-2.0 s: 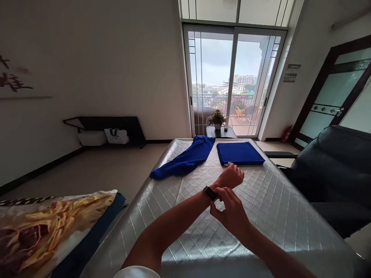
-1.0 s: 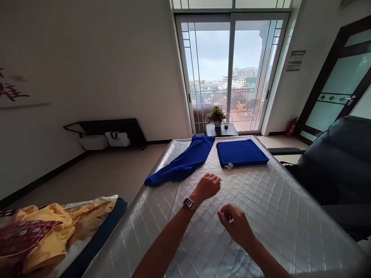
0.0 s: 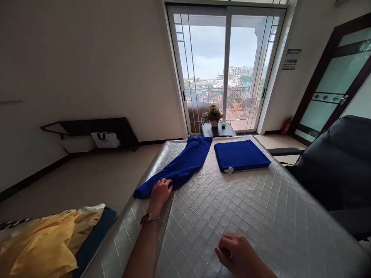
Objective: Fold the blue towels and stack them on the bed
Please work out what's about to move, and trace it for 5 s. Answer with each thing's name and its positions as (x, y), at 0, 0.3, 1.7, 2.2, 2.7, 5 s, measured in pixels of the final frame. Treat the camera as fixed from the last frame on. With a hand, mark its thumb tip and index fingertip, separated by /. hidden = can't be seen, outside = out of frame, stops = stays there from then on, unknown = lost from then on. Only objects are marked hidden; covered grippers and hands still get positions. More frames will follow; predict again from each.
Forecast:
blue towel with white tag: (180, 168) (179, 169) (164, 261) (212, 263) (202, 259) hidden
left hand: (171, 186)/(173, 182) (172, 188)/(171, 191) outside (158, 243)/(161, 233) (162, 216)/(165, 212) unknown
right hand: (218, 249)/(225, 260) (218, 249)/(224, 260) outside/(238, 276) outside/(298, 261) (258, 257)/(251, 250) unknown

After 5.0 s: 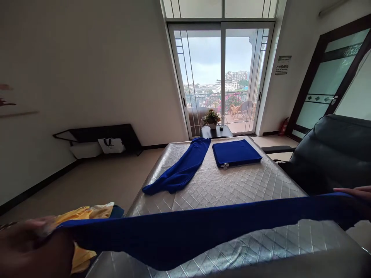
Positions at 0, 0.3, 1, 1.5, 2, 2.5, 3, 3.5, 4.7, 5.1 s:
blue towel with white tag: hidden (215, 220) (217, 184) (220, 210) (222, 218) stops
crumpled blue towel: (183, 168) (183, 168) (183, 168) (183, 168) (183, 168) (185, 157) (184, 159) stops

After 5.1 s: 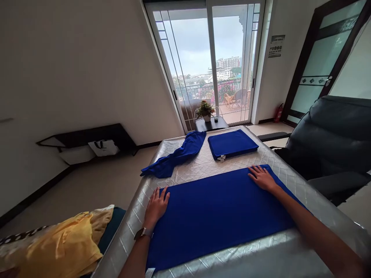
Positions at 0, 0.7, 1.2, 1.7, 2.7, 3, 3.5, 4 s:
right hand: (248, 175)/(248, 168) (257, 173)/(258, 165) (224, 178)/(223, 171) (186, 199)/(187, 187) (260, 171)/(260, 165) (261, 172)/(260, 165) (240, 176)/(238, 169) (175, 201)/(179, 189)

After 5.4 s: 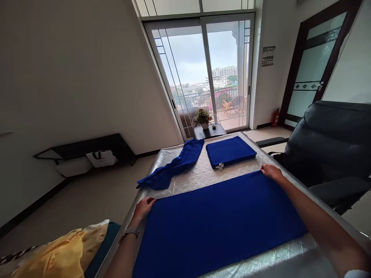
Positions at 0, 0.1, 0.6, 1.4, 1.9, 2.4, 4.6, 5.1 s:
left hand: (154, 202)/(155, 203) (154, 200)/(155, 201) (155, 196)/(158, 193) (165, 204)/(162, 195) (166, 204)/(162, 196) (161, 203)/(160, 196) unknown
right hand: (261, 170)/(260, 171) (260, 168)/(259, 169) (253, 168)/(251, 166) (191, 199)/(192, 189) (253, 175)/(255, 168) (254, 175)/(256, 168) (213, 214)/(214, 199) (214, 214)/(214, 199)

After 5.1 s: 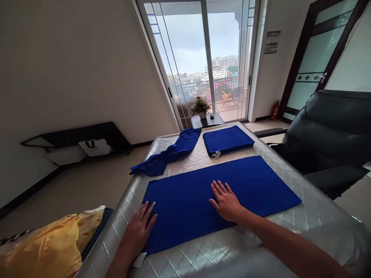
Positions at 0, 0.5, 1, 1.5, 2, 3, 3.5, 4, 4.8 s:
left hand: (154, 217)/(154, 203) (156, 218)/(156, 204) (163, 223)/(164, 207) (160, 223)/(161, 207) (153, 216)/(153, 203) (161, 188)/(160, 180) (160, 187)/(158, 180) (158, 188)/(156, 182) (156, 188)/(154, 182)
right hand: (209, 199)/(210, 185) (208, 201)/(209, 186) (160, 226)/(169, 204) (233, 199)/(235, 184) (259, 183)/(261, 172) (223, 174)/(223, 165) (251, 163)/(252, 157) (252, 163)/(254, 157) (201, 181)/(203, 170)

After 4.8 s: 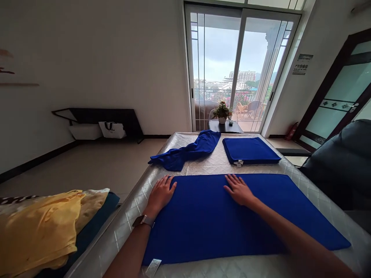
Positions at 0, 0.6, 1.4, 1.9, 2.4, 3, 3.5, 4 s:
right hand: (225, 187)/(226, 176) (279, 181)/(279, 174) (250, 182)/(248, 174) (217, 189)/(216, 178) (279, 183)/(277, 175) (281, 183)/(278, 175) (224, 185)/(221, 176) (230, 185)/(230, 176)

